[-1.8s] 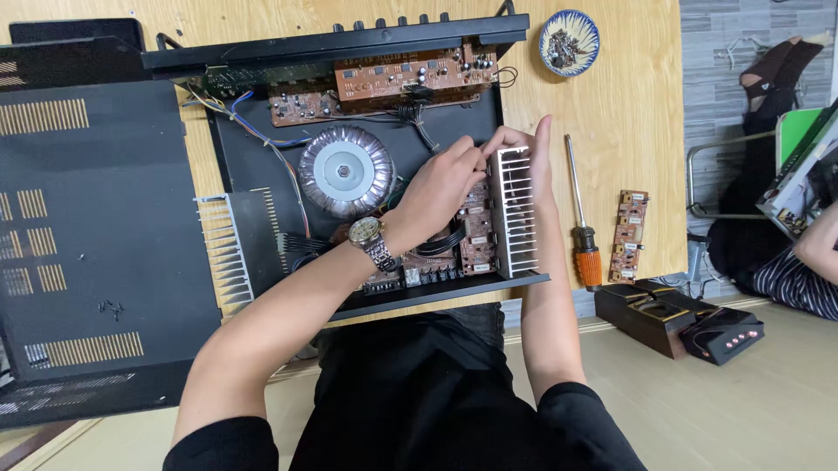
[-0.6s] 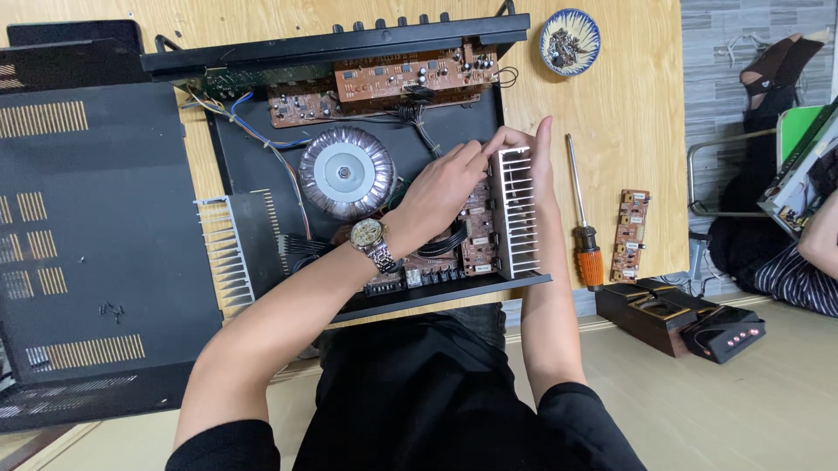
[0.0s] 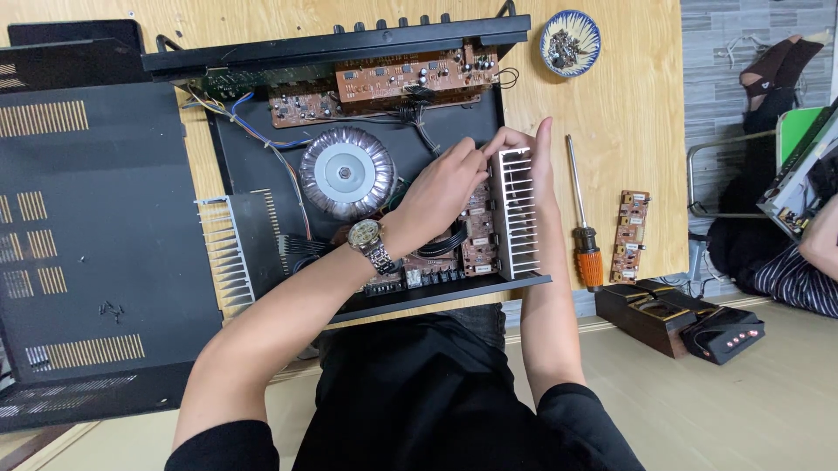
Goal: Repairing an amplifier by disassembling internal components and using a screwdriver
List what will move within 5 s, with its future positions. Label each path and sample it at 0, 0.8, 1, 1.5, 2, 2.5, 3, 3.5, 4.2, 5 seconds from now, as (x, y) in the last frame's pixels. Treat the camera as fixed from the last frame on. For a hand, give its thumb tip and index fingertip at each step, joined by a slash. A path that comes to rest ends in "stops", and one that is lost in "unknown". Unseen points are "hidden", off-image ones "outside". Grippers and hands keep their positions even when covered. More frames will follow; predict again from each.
left hand: (490, 176)/(475, 178) (486, 176)/(476, 178) (485, 173)/(479, 175) (478, 167)/(478, 171) (471, 172)/(462, 166) (469, 188)/(454, 179) (466, 181)/(459, 177) (466, 180)/(459, 177) (477, 203)/(460, 177) (476, 205)/(469, 172)

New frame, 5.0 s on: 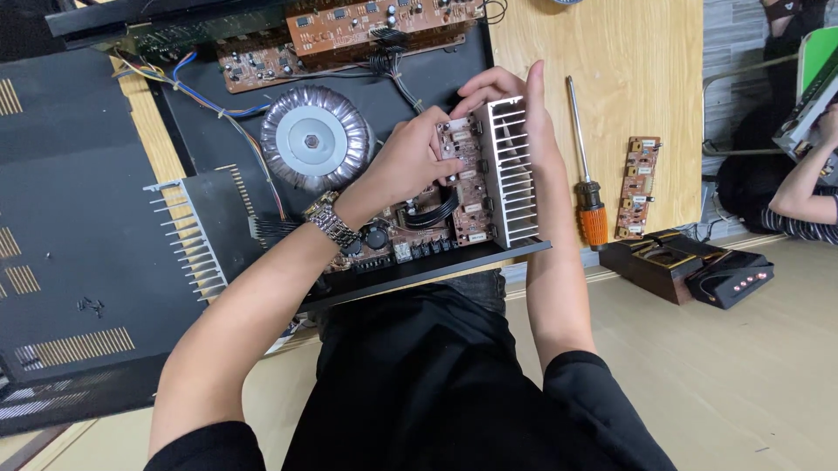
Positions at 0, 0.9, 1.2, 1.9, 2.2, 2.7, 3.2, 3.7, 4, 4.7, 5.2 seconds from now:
brown amplifier circuit board with white resistors: (466, 183) (465, 182) (466, 182) (470, 184) (469, 191) (485, 212) (466, 192) stops
left hand: (463, 167)/(454, 129) (465, 167)/(443, 148) (462, 155)/(451, 128) (473, 129)/(467, 128) (467, 140)/(484, 113) (502, 129)/(538, 125) (407, 122)/(397, 120) (100, 304)/(74, 306) (81, 311)/(95, 304) (89, 323)/(76, 330) (67, 293)/(41, 303)
right hand: (535, 60)/(463, 94) (536, 64)/(466, 95) (538, 64)/(468, 95) (541, 63)/(470, 91) (538, 67)/(468, 94) (492, 41)/(439, 65) (530, 64)/(472, 78) (514, 97)/(464, 103) (526, 84)/(462, 99) (536, 77)/(469, 102) (542, 76)/(472, 102)

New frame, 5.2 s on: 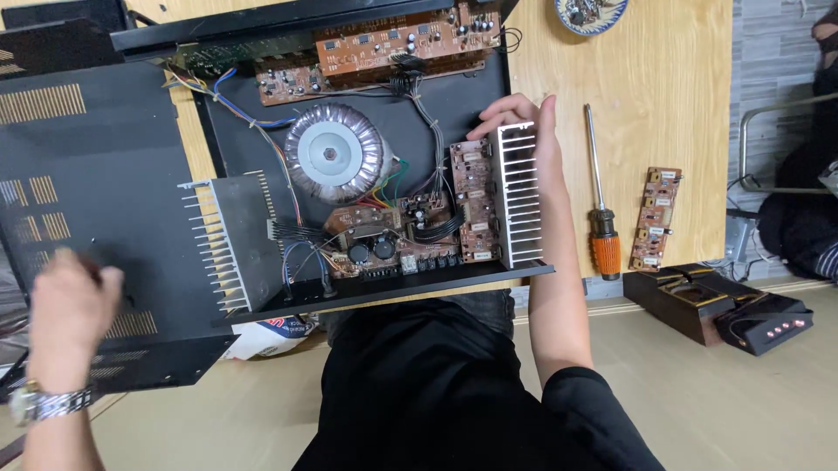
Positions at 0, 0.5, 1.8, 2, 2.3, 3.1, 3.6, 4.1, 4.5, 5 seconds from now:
left hand: (106, 269)/(84, 276) (426, 204)/(438, 211) (491, 197)/(482, 193) (482, 183)/(470, 185) (470, 160)/(468, 155) (456, 181)/(468, 181) (475, 180)/(469, 178) (490, 187)/(478, 163) (486, 183)/(475, 176) (478, 168)/(476, 164)
right hand: (551, 95)/(484, 117) (556, 94)/(490, 113) (553, 95)/(492, 111) (548, 96)/(490, 113) (547, 99)/(489, 116) (559, 89)/(500, 98) stops

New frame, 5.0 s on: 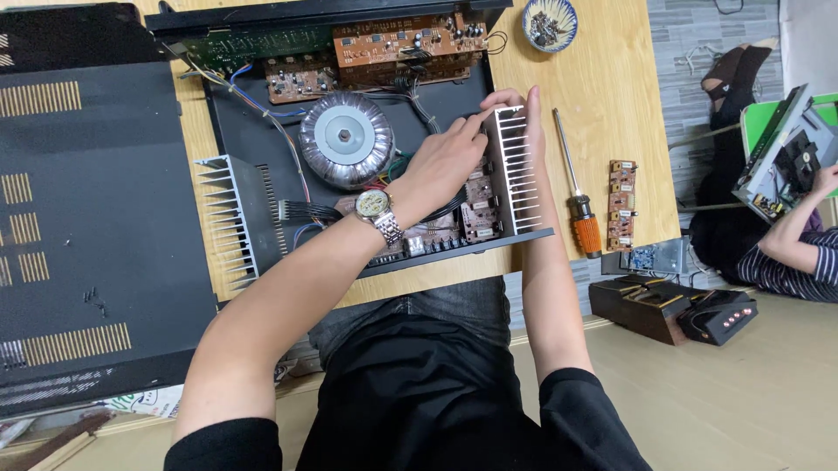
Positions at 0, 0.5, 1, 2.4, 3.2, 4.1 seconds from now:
left hand: (478, 153)/(477, 148) (487, 152)/(482, 145) (493, 173)/(482, 164) (489, 175)/(480, 164) (487, 174)/(488, 163) (488, 170)/(479, 165)

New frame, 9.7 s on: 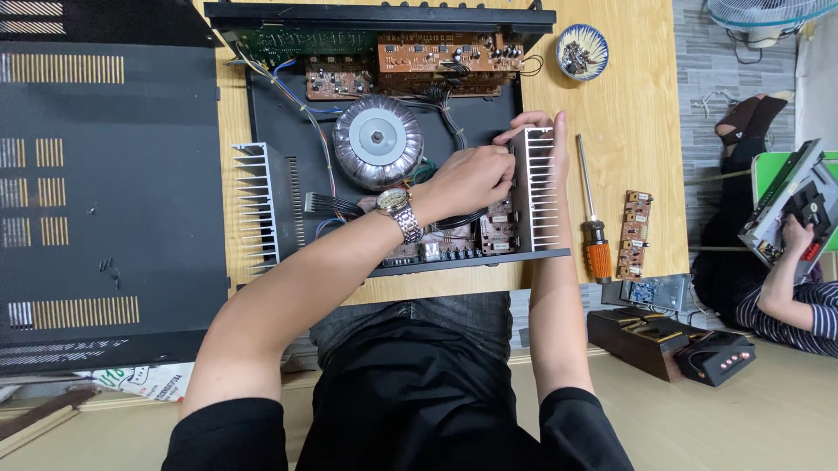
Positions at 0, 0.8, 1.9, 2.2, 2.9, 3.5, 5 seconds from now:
left hand: (509, 186)/(495, 185) (509, 187)/(495, 185) (521, 181)/(511, 174) (371, 92)/(371, 96) (136, 289)/(99, 273) (86, 282)/(81, 292) (487, 209)/(513, 210)
right hand: (562, 112)/(514, 122) (562, 112)/(514, 124) (543, 142)/(497, 155) (546, 132)/(504, 139) (546, 124)/(507, 130) (566, 119)/(520, 129) (561, 111)/(514, 127)

